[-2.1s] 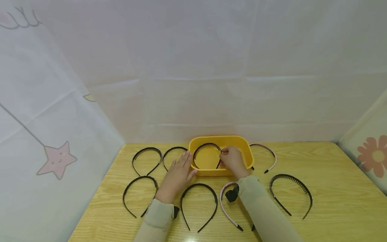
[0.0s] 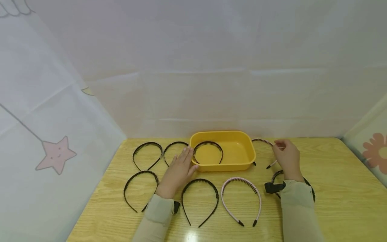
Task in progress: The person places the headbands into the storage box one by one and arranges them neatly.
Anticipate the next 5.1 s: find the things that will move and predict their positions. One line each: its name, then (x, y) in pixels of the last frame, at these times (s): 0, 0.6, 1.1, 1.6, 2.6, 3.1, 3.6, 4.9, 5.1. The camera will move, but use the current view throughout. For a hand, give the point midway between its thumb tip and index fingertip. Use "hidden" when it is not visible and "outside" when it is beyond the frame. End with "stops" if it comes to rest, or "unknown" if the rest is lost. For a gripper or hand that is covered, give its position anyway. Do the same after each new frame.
pink toothed headband: (264, 152) (265, 153) (265, 153) (265, 153) (266, 151) (270, 147) (275, 140) (252, 137) (248, 136)

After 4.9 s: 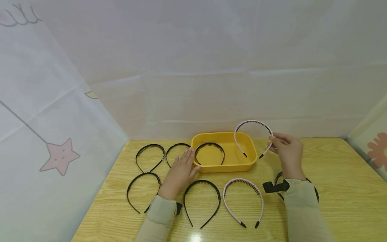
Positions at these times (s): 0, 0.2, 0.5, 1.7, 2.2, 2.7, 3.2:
pink toothed headband: (253, 137) (249, 137) (241, 138) (233, 147) (232, 149) (232, 152) (232, 152)
right hand: (266, 135) (261, 134) (253, 136) (242, 143) (241, 145) (248, 141) (261, 144)

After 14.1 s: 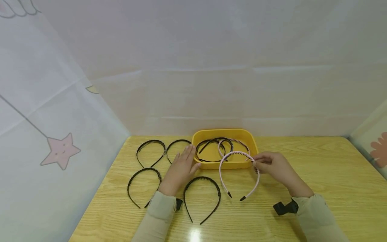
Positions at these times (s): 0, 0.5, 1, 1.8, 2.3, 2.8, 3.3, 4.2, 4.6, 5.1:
pink toothed headband: (239, 174) (240, 161) (238, 150) (236, 140) (234, 144) (232, 148) stops
right hand: (247, 162) (251, 154) (251, 151) (246, 142) (244, 144) (243, 146) (231, 154) (213, 185) (211, 190) (215, 188)

